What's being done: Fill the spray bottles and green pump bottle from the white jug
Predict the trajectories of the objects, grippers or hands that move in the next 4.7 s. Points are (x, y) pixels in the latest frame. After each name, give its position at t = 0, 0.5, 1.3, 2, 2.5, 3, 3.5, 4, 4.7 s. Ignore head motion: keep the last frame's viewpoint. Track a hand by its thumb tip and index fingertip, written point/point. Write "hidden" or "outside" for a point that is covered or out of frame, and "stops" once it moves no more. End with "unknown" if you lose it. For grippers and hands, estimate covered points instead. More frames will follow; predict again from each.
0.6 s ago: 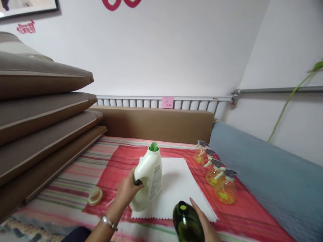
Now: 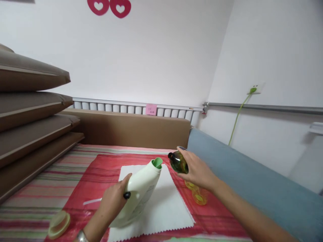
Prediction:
white detergent jug: (138, 193) (142, 190) (141, 190) (140, 190) (130, 193) (122, 191) (129, 187) stops
dark green bottle: (179, 163) (176, 160) (173, 156) (170, 151) (163, 157) (152, 209) (161, 208) (161, 208) (145, 232)
black pump head with tube: (126, 195) (129, 192) (130, 192) (129, 193) (119, 196) (107, 198) (95, 200) (115, 214) (125, 184)
left hand: (124, 192)/(131, 174) (123, 191)/(134, 172) (124, 191)/(133, 173) (123, 191)/(132, 173) (118, 194)/(124, 179) (110, 201)/(113, 181) (101, 197)/(99, 179) (126, 212)/(124, 206) (134, 179)/(136, 178)
right hand: (178, 171)/(177, 148) (179, 167)/(170, 149) (179, 157)/(164, 151) (167, 157)/(161, 156) (167, 163)/(156, 152) (149, 214)/(158, 191) (157, 212)/(167, 194) (158, 215)/(168, 194) outside/(149, 211)

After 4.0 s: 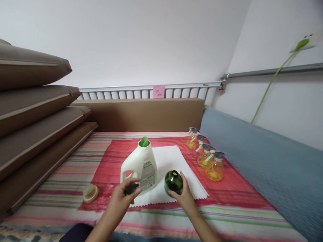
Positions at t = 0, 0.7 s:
dark green bottle: (174, 183) (160, 201)
black pump head with tube: (131, 188) (136, 164)
left hand: (141, 187)/(139, 182) (145, 160)/(147, 158)
right hand: (171, 189)/(181, 172) (163, 216)/(163, 185)

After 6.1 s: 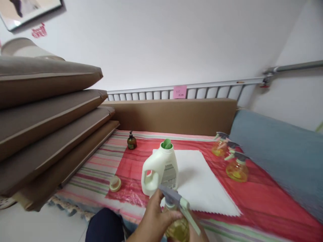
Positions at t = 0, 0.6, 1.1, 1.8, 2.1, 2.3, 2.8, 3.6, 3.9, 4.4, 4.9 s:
white detergent jug: (161, 169) (161, 169) (161, 169) (161, 169) (161, 169) (161, 169) (161, 169) (161, 169) (161, 169) (164, 169) (178, 171)
yellow spray bottle: (178, 227) (180, 228) (182, 230) (180, 223) (175, 216) (165, 212) (154, 210) (147, 212) (169, 211) (199, 212) (237, 163)
grey spray trigger head: (174, 198) (168, 195) (173, 196) (107, 187) (138, 198) (147, 209) (141, 215) (129, 211) (127, 184) (143, 162) (162, 160)
left hand: (182, 214)/(177, 193) (185, 216)/(179, 203) (185, 215)/(179, 200) (129, 182)/(127, 194) (152, 198)/(150, 187) (160, 215)/(157, 196) (154, 219)/(151, 196) (142, 212)/(140, 197) (138, 185)/(136, 176) (153, 168)/(150, 159) (166, 167)/(167, 156)

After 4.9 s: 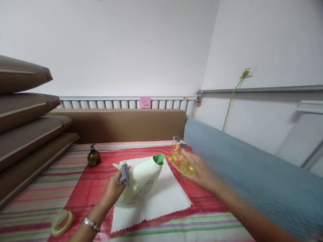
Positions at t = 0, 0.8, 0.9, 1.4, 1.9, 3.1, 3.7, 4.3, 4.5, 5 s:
white detergent jug: (140, 182) (142, 181) (142, 181) (141, 180) (136, 183) (127, 180) stops
yellow spray bottle: (182, 162) (175, 151) (175, 151) (172, 147) (162, 142) (133, 232) (116, 232) (114, 228) (114, 230) (112, 237)
grey spray trigger head: (124, 173) (128, 173) (128, 173) (127, 173) (121, 177) (57, 176) (49, 181) (91, 204) (88, 212) (99, 205)
left hand: (128, 180)/(129, 167) (127, 180)/(133, 169) (127, 180)/(133, 169) (126, 181)/(131, 174) (122, 185)/(126, 171) (75, 176)/(78, 166) (72, 178)/(78, 162) (110, 214)/(115, 190) (112, 224)/(118, 201) (100, 241)/(109, 202)
right hand: (182, 171)/(180, 153) (188, 152)/(171, 143) (187, 150)/(170, 143) (176, 148)/(164, 144) (161, 147)/(151, 145) outside/(135, 206) outside/(119, 208) outside/(117, 203) outside/(114, 204) outside/(114, 210)

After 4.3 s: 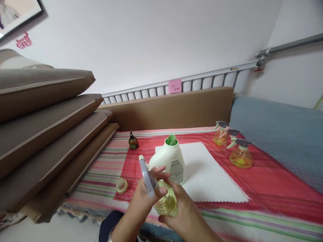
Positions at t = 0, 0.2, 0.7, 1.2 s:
yellow spray bottle: (166, 200) (166, 201) (165, 206) (162, 206)
grey spray trigger head: (147, 177) (147, 183) (154, 179) (150, 180)
left hand: (166, 188)/(164, 169) (171, 197)/(169, 179) (163, 207)/(160, 178) (152, 201)/(150, 174)
right hand: (168, 215)/(164, 181) (169, 216)/(162, 181) (164, 227)/(163, 186) (163, 227)/(161, 186)

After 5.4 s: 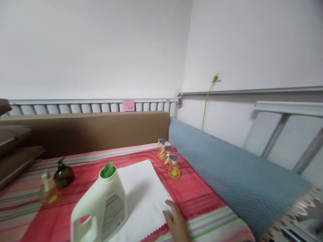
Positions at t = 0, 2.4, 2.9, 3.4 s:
yellow spray bottle: (174, 171) outside outside outside

